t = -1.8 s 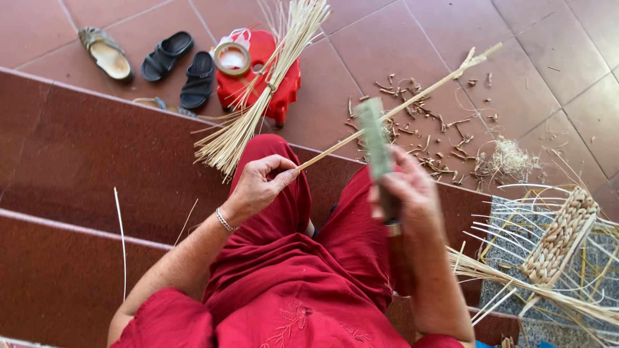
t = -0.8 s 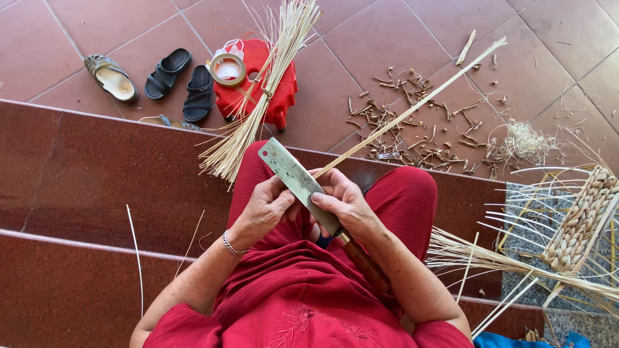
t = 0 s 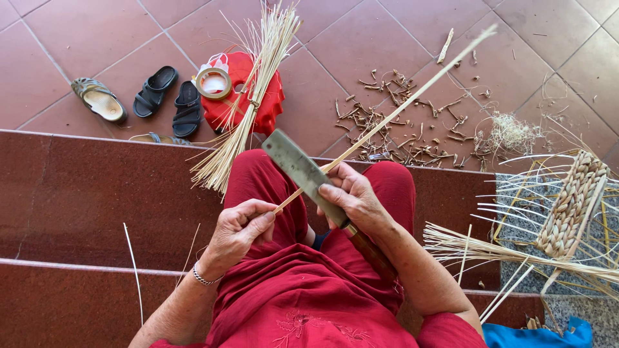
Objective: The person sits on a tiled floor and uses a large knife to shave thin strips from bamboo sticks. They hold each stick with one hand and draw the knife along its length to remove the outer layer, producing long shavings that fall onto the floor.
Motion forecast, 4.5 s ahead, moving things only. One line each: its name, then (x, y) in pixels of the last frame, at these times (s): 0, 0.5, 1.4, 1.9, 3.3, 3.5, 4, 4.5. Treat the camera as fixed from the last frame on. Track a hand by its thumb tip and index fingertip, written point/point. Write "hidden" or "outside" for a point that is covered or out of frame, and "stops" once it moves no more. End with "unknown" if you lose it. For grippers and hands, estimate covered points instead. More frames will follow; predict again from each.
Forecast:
large cleaver knife with wooden handle: (326, 198) (320, 197) (386, 167) (330, 190) (462, 162) (419, 173) (396, 185) (359, 186)
long bamboo stick: (385, 122) (388, 124) (330, 153) (283, 185) (167, 188) (180, 179) (217, 177) (226, 180)
left hand: (270, 218)/(277, 214) (258, 213)/(259, 202) (190, 216)/(195, 215) (284, 192)/(286, 179) (233, 171)/(229, 161) (244, 162)/(239, 158) (253, 169)/(253, 166) (277, 170)/(278, 160)
right hand: (326, 186)/(318, 175) (317, 182)/(314, 170) (388, 142)/(389, 134) (333, 174)/(333, 162) (483, 130)/(472, 120) (430, 143)/(420, 135) (405, 151)/(373, 131) (360, 163)/(341, 139)

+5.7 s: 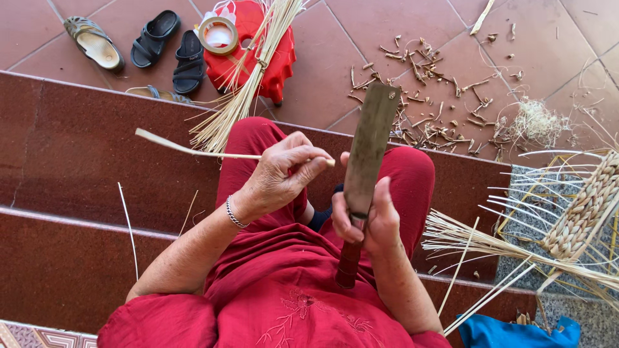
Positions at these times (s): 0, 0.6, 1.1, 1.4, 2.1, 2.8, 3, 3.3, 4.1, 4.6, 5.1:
large cleaver knife with wooden handle: (362, 184) (494, 157) (458, 141) (429, 53) (329, 81) (340, 83) (356, 83) (371, 77) (372, 110) stops
long bamboo stick: (232, 156) (227, 151) (218, 120) (215, 52) (206, 42) (152, 61) (142, 68) (167, 69) (230, 82) (226, 85) (231, 86)
left hand: (325, 166)/(328, 160) (312, 162)/(314, 154) (301, 129)/(306, 121) (310, 82)/(310, 73) (285, 78)/(283, 69) (273, 66)/(271, 59) (286, 49)/(285, 40) (316, 52)/(316, 47) (345, 93)/(343, 90) (342, 96)/(340, 91) (342, 97)/(338, 94)
right hand: (392, 178)/(346, 153) (480, 151)/(472, 153) (452, 137)/(440, 147) (423, 49)/(421, 54) (322, 71)/(324, 73) (354, 63)/(347, 68) (362, 63)/(354, 66) (391, 53)/(364, 40) (396, 113)/(352, 92) stops

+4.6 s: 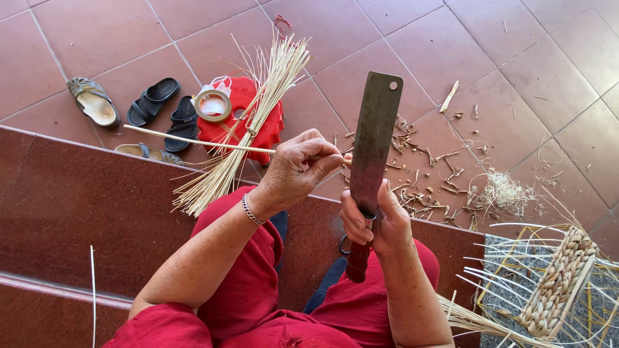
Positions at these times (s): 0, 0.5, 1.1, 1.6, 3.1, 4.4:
large cleaver knife with wooden handle: (368, 174) (368, 177) (368, 178) (370, 176) (356, 183) (370, 177)
long bamboo stick: (237, 147) (242, 148) (245, 168) (254, 174) (225, 165) (254, 181)
left hand: (342, 162)/(339, 157) (341, 163)/(338, 159) (344, 167)/(342, 164) (346, 171)/(343, 167) (339, 179)/(332, 178) (331, 174)/(332, 177)
right hand: (391, 179)/(348, 159) (392, 182)/(349, 162) (389, 186)/(346, 168) (388, 190)/(347, 168) (378, 184)/(338, 182) (389, 179)/(343, 167)

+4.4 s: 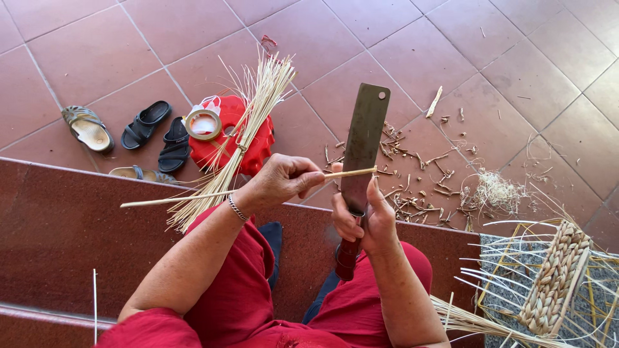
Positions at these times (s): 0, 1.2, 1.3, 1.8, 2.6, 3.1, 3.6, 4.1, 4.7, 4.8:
large cleaver knife with wooden handle: (358, 179) (303, 290) (295, 311) (387, 298) (430, 164) (410, 147) (349, 189) (383, 163) (371, 148) (371, 148)
long bamboo stick: (247, 190) (263, 220) (263, 228) (275, 233) (310, 213) (313, 197) (329, 195) (346, 179) (342, 161) (342, 160)
thin pale bamboo strip: hidden hidden hidden hidden (368, 286) (336, 276) (343, 278) (366, 271) (349, 261) (348, 265)
left hand: (322, 179)/(323, 182) (305, 308)/(306, 303) (304, 321)/(309, 303) (319, 308)/(320, 270) (299, 213)/(287, 207) (310, 198)/(301, 194) (318, 196)/(309, 192) (295, 173)/(290, 170) (315, 170)/(306, 168) (312, 167)/(305, 164)
right hand: (376, 179)/(331, 171) (397, 300)/(336, 294) (400, 305)/(339, 301) (415, 290)/(350, 291) (449, 181)/(399, 167) (427, 145)/(391, 139) (373, 198)/(331, 183) (404, 174)/(361, 171) (387, 139)/(362, 147) (387, 139)/(364, 148)

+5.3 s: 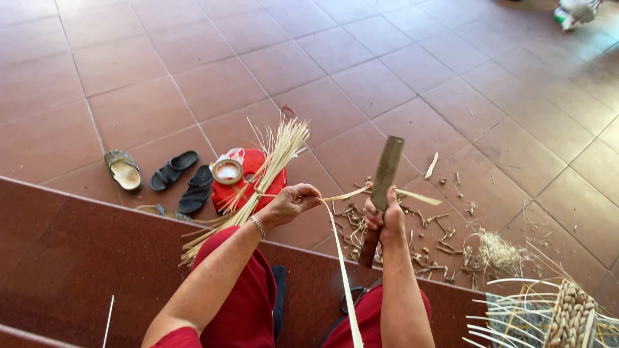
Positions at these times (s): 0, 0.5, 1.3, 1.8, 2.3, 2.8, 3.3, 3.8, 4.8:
large cleaver knife with wooden handle: (379, 198) (340, 215) (338, 220) (336, 224) (344, 222) (332, 230) (333, 229) (333, 232) (339, 225)
long bamboo stick: (356, 192) (379, 203) (352, 200) (356, 207) (350, 198) (358, 208) (350, 206) (360, 211) (377, 208)
thin pale bamboo strip: (343, 276) (346, 275) (340, 274) (335, 264) (340, 257) (330, 270) (330, 274) (329, 269) (338, 260)
left hand: (319, 202)/(320, 200) (322, 209)/(321, 210) (321, 223)/(322, 225) (322, 223)/(325, 228) (319, 222)/(318, 220) (322, 230)/(319, 230) (322, 230)/(317, 219) (326, 235)/(331, 230) (331, 237)/(327, 236)
right hand: (395, 185)/(369, 184) (352, 202)/(333, 212) (344, 203)/(326, 216) (340, 205)/(326, 221) (350, 202)/(332, 220) (337, 213)/(324, 227) (336, 212)/(323, 226) (334, 212)/(327, 227) (339, 208)/(333, 226)

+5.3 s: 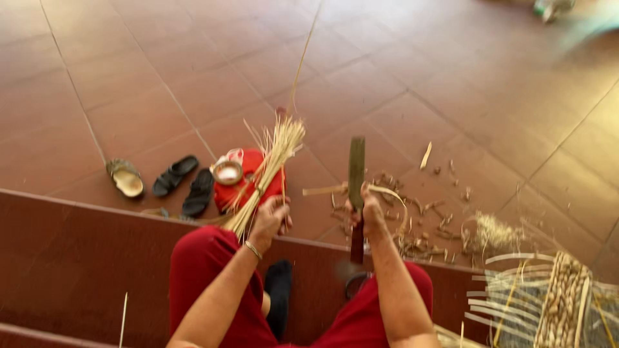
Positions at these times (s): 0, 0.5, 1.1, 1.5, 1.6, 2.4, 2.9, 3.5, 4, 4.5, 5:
large cleaver knife with wooden handle: (356, 196) (342, 184) (323, 212) (293, 231) (302, 231) (289, 266) (298, 252) (292, 253) (299, 239) (291, 238) (299, 243)
long bamboo stick: (368, 189) (325, 184) (344, 206) (315, 210) (321, 206) (306, 224) (309, 217) (305, 219) (305, 217) (304, 213) (290, 220)
thin pale bamboo strip: (295, 102) (237, 210) (288, 322) (275, 311) stops
left hand: (288, 206)/(290, 200) (214, 255)/(225, 251) (150, 341)/(165, 335) (251, 247)/(251, 236) (268, 247)/(267, 242) (275, 277)/(277, 272) (261, 291)/(267, 281) (257, 294)/(262, 294) (230, 309)/(236, 303) (249, 284)/(257, 286) (238, 285)/(246, 287)
right hand: (366, 184)/(347, 189) (357, 185)/(327, 182) (332, 205)/(322, 236) (302, 227)/(284, 231) (305, 231)/(291, 224) (292, 268)/(287, 256) (302, 253)/(299, 240) (297, 252)/(295, 239) (301, 240)/(301, 228) (295, 242)/(295, 229) (299, 237)/(296, 218)

